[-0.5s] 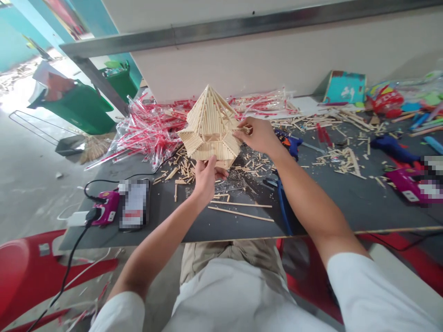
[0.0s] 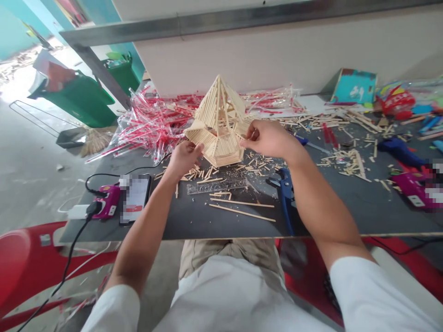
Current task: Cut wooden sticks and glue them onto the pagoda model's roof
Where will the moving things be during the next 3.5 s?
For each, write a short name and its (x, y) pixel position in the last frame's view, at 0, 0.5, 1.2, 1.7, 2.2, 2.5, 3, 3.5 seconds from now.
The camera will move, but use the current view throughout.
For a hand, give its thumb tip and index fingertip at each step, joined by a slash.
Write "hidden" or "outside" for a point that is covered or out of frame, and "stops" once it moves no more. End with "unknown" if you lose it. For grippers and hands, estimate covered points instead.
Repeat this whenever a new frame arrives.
left hand: (204, 144)/(197, 145) (201, 158)/(212, 144) (185, 148)/(185, 147) (137, 148)/(139, 150) (159, 147)/(156, 141) (199, 161)/(196, 152) (198, 157)/(196, 152) (186, 150)/(189, 147)
right hand: (242, 143)/(249, 140) (242, 155)/(247, 145) (205, 227)/(200, 212) (311, 194)/(285, 169) (297, 95)/(296, 81) (249, 147)/(250, 138) (287, 98)/(284, 110) (253, 145)/(255, 141)

